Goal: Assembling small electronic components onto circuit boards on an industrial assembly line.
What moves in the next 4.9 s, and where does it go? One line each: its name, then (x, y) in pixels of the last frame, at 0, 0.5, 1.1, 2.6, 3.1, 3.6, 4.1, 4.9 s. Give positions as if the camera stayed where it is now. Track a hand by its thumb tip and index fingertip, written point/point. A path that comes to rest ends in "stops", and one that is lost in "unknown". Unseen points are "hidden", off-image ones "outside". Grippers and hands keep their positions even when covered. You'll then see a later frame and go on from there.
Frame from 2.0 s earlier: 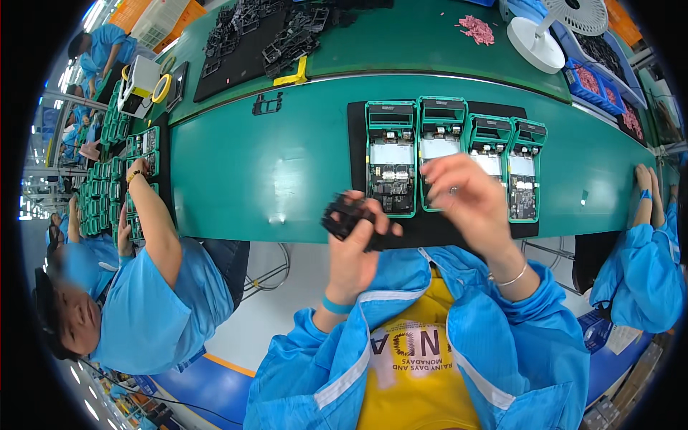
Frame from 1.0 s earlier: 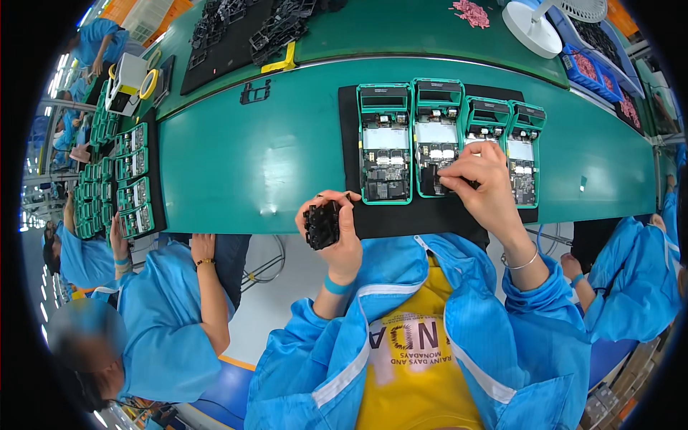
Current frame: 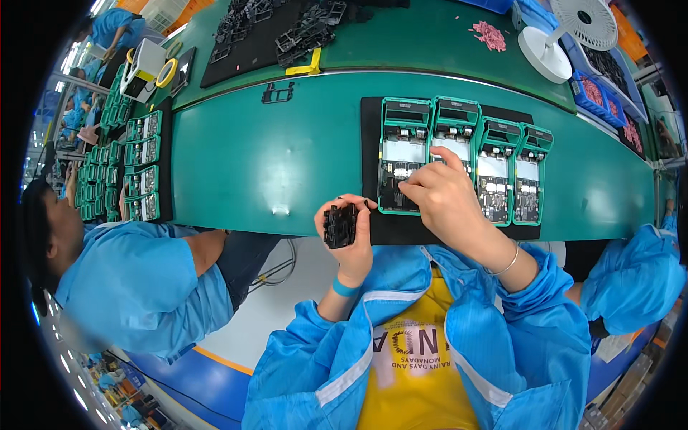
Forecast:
bunch of black plastic brackets: (340, 226) (343, 226) (342, 223) (370, 213) (405, 204) (393, 202) hidden hidden
black plastic bracket: (278, 92) (278, 92) (278, 92) (490, 207) stops
black plastic bracket: hidden hidden hidden hidden (431, 204) (455, 206) (529, 203) (525, 206)
left hand: (366, 212)/(340, 200) (369, 213)/(344, 203) (368, 214)/(341, 202) (395, 215)/(366, 180) (437, 217)/(407, 175) (405, 203)/(389, 173) outside outside
right hand: (422, 196)/(408, 190) (421, 204)/(408, 193) (318, 49)/(316, 42) (504, 212)/(504, 207) (443, 219)/(447, 200) (470, 211)/(471, 199) (538, 215)/(539, 189) (525, 220)/(536, 174)

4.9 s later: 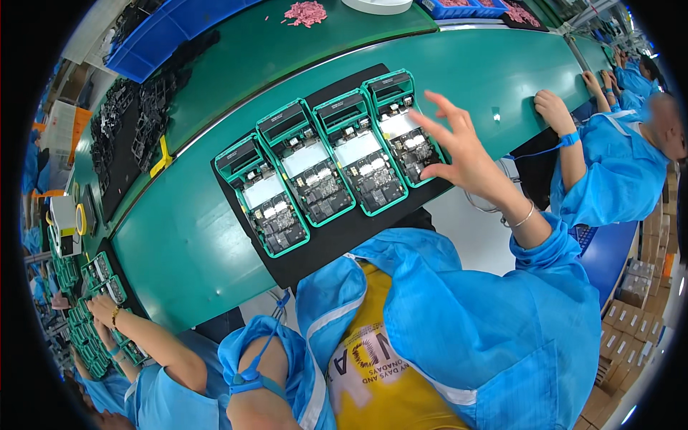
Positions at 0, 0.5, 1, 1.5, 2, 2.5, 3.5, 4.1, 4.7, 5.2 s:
bunch of black plastic brackets: hidden hidden (205, 216) (225, 128) (214, 127) (212, 131) (243, 127) (245, 124) (241, 144) (236, 150)
black tray with four green housings: (331, 172) (337, 163) (441, 126) (541, 65) stops
black plastic bracket: (325, 199) (318, 198) (444, 140) hidden hidden hidden hidden hidden hidden hidden
black plastic bracket: (378, 189) (370, 191) (475, 138) hidden hidden hidden hidden hidden hidden hidden
black plastic bracket: (419, 162) (414, 164) (498, 126) hidden hidden hidden hidden hidden hidden hidden
left hand: outside outside (229, 183)/(234, 180) (223, 117)/(219, 115) (207, 114)/(215, 113) (206, 115)/(210, 117) (245, 116)/(248, 115) (253, 114)/(255, 110) (241, 134)/(242, 130) (238, 138)/(239, 135)
right hand: (430, 174)/(411, 125) (401, 125)/(405, 86) (488, 100)/(495, 80) (399, 30)/(392, 20) (205, 55)/(203, 52) (218, 44)/(216, 47) (267, 27)/(270, 25) (264, 93)/(262, 89) (253, 115)/(248, 106) (251, 118)/(251, 109)

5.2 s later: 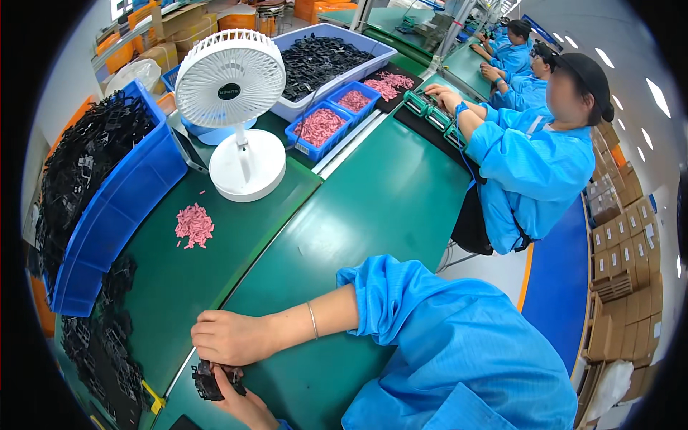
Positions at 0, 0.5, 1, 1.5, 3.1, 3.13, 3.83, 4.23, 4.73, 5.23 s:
bunch of black plastic brackets: (216, 379) (214, 378) (227, 426) outside hidden hidden hidden hidden hidden hidden
left hand: (212, 371)/(209, 363) (212, 371)/(213, 363) (222, 423)/(212, 407) outside unknown
right hand: (213, 358)/(209, 350) (212, 359)/(196, 349) (207, 389)/(205, 387) outside unknown

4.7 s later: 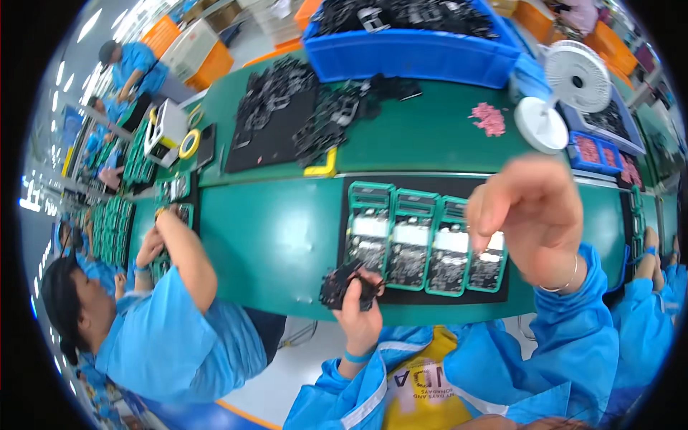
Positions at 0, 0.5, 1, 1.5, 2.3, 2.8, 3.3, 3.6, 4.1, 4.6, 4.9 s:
bunch of black plastic brackets: (349, 286) (349, 293) (321, 297) (344, 286) (367, 266) (371, 275) (293, 196) (295, 179) (299, 155) (379, 196) (424, 282)
black plastic bracket: hidden (368, 274) (363, 261) hidden hidden hidden (367, 258) stops
left hand: (354, 284)/(355, 273) (362, 284)/(356, 279) (323, 288)/(325, 282) (360, 285)/(355, 272) (387, 284)/(378, 248) (394, 272)/(381, 261) (313, 192)/(302, 187) (313, 158)/(295, 143) (319, 153)/(308, 149) (404, 199)/(391, 183) (424, 273)/(431, 263)
right hand: (537, 282)/(484, 148) (386, 276)/(386, 265) (379, 264)/(380, 260) (369, 281)/(365, 265) (388, 267)/(387, 257) (411, 267)/(401, 256) (409, 269)/(407, 261) (407, 273)/(408, 266) (416, 255)/(417, 246) (460, 192)/(453, 171) (463, 262)/(453, 254)

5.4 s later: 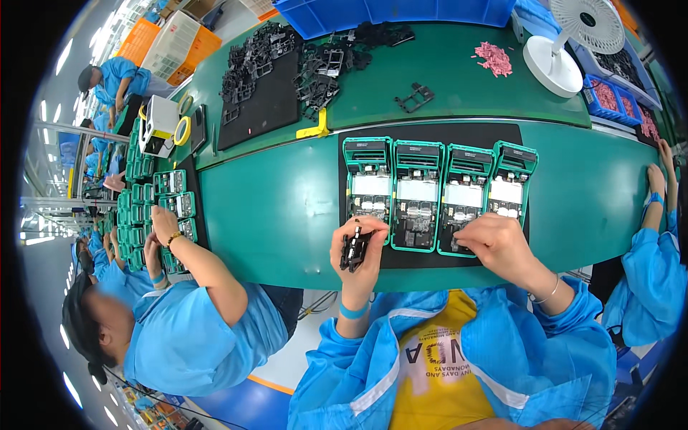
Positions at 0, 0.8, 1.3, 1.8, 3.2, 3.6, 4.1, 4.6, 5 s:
bunch of black plastic brackets: (354, 248) (354, 250) (305, 237) (307, 232) (293, 205) (224, 215) (200, 255) (197, 248) (213, 222)
black tray with four green housings: (435, 197) (435, 197) (435, 197) (435, 197) (399, 192) (497, 235) stops
black tray with four green housings: (177, 215) (177, 215) (177, 215) (177, 215) (177, 215) (177, 215) (166, 219) (182, 209) (253, 199)
black plastic bracket: (368, 226) (368, 226) (368, 226) (368, 226) (358, 217) (311, 230) hidden hidden hidden
black plastic bracket: (414, 233) (414, 233) (414, 233) (414, 233) (385, 227) (324, 244) hidden hidden hidden
black plastic bracket: (414, 98) (475, 135) (510, 162) (504, 232) hidden hidden hidden hidden hidden
left hand: (385, 232)/(367, 229) (375, 234)/(363, 234) (317, 227)/(315, 225) (321, 223)/(320, 220) (299, 205)/(306, 204) (223, 206)/(229, 209) (202, 248)/(201, 246) (191, 235)/(201, 239) (208, 210)/(215, 209)
right hand: (466, 244)/(463, 239) (418, 118)/(398, 103) (513, 168)/(514, 163) (498, 238)/(502, 234) (439, 228)/(450, 218) (238, 176)/(241, 168) (192, 213)/(202, 204) (200, 202)/(218, 201) (282, 178)/(299, 173)

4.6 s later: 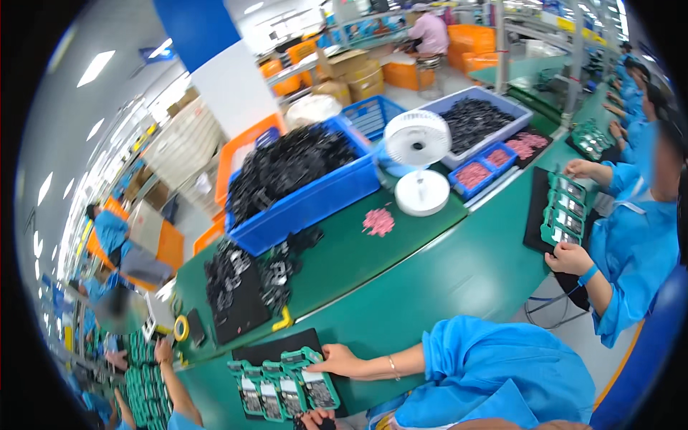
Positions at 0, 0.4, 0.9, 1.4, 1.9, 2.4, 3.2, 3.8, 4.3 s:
bunch of black plastic brackets: (317, 424) (349, 373) (376, 342) (379, 358) (351, 358) (318, 375) (332, 366) (344, 357) (328, 371)
black tray with four green housings: (285, 382) (384, 330) (395, 321) stops
black plastic bracket: hidden hidden hidden (373, 347) (360, 333) (367, 362) hidden hidden (364, 361)
black plastic bracket: hidden hidden hidden hidden hidden hidden hidden (366, 357) (400, 355)
left hand: (302, 412)/(318, 412) (337, 363)/(346, 359) (371, 340)/(375, 328) (362, 351)/(374, 341) (344, 350)/(350, 340) (327, 366)/(315, 351) (356, 365)/(351, 337) (332, 358)/(341, 339) (320, 364)/(328, 357)
right hand: (308, 368)/(326, 362) (417, 288)/(419, 284) (404, 321)/(398, 312) (384, 348)/(377, 345) (371, 337)/(367, 331) (371, 361)/(371, 358) (363, 364)/(344, 339) (367, 356)/(370, 347) (408, 352)/(407, 350)

